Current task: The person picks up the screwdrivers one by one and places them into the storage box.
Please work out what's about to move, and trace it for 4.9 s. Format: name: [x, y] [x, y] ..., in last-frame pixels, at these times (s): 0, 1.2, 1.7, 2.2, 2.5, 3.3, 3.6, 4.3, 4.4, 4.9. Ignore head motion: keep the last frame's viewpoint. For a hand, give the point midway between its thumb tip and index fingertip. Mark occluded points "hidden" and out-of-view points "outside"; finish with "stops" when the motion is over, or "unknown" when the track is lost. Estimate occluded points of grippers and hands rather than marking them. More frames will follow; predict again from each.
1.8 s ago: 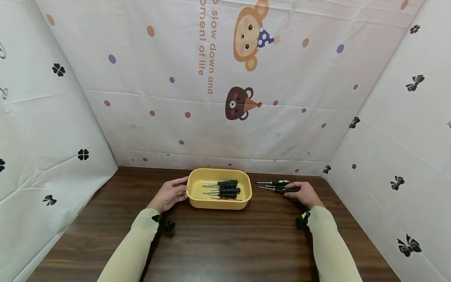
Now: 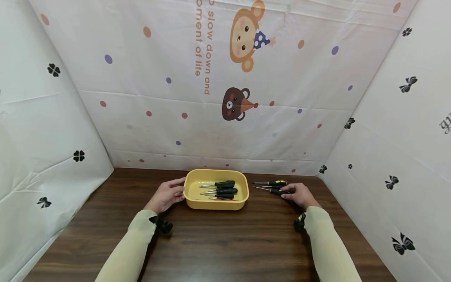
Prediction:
black-handled screwdriver: [273, 190] [273, 186] [266, 181] [249, 181] [240, 184] [227, 188] [224, 189] [220, 189] stops
right hand: [284, 196] [283, 192] [276, 185] [259, 184] [250, 186] [235, 191] [233, 192] [229, 193] stops

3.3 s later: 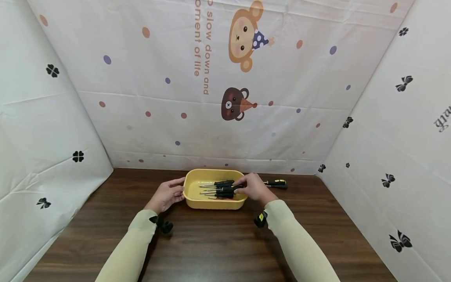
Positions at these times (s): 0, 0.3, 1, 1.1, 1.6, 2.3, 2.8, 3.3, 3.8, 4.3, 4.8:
right hand: [234, 191] [232, 192] [229, 193] [229, 193] [229, 195] [229, 194] [232, 187] [252, 183] [276, 184] [284, 183] [283, 184]

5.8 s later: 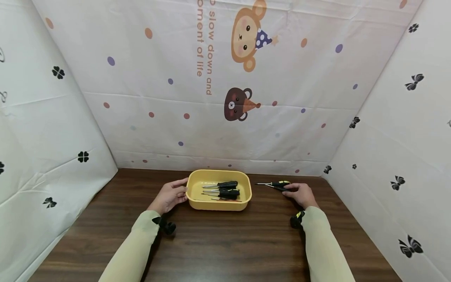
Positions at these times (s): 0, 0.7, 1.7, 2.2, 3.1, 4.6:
black-handled screwdriver: [278, 188] [278, 188] [279, 190] [278, 188] [255, 180] [227, 193]
right hand: [286, 192] [286, 193] [287, 194] [284, 192] [261, 182] [233, 195]

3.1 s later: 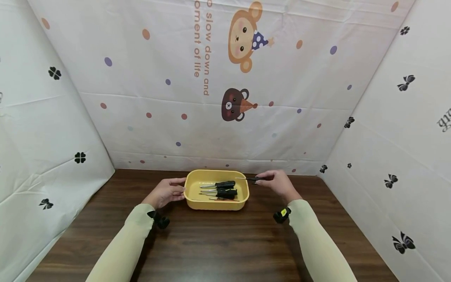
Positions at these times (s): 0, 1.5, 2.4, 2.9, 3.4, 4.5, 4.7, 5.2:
black-handled screwdriver: [252, 179] [224, 193] [221, 197] stops
right hand: [258, 181] [230, 195] [231, 198] [231, 199] [233, 197] [251, 183] [258, 182] [276, 180]

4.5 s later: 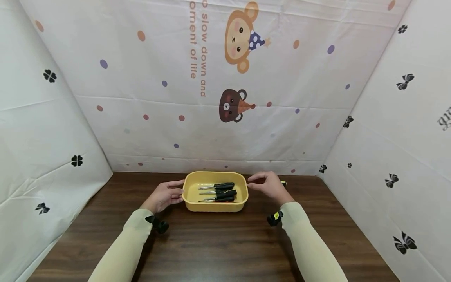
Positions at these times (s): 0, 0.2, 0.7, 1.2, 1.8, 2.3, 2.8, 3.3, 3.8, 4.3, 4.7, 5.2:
black and yellow screwdriver: [283, 183] [283, 183] [283, 183] [283, 183] [270, 184] [269, 183] [268, 183] [266, 179] [260, 178] [252, 177] [245, 179] [233, 178]
right hand: [249, 185] [257, 183] [276, 181] [279, 181] [279, 186] [281, 187] [281, 186] [280, 183] [276, 180] [269, 178] [261, 179] [251, 178]

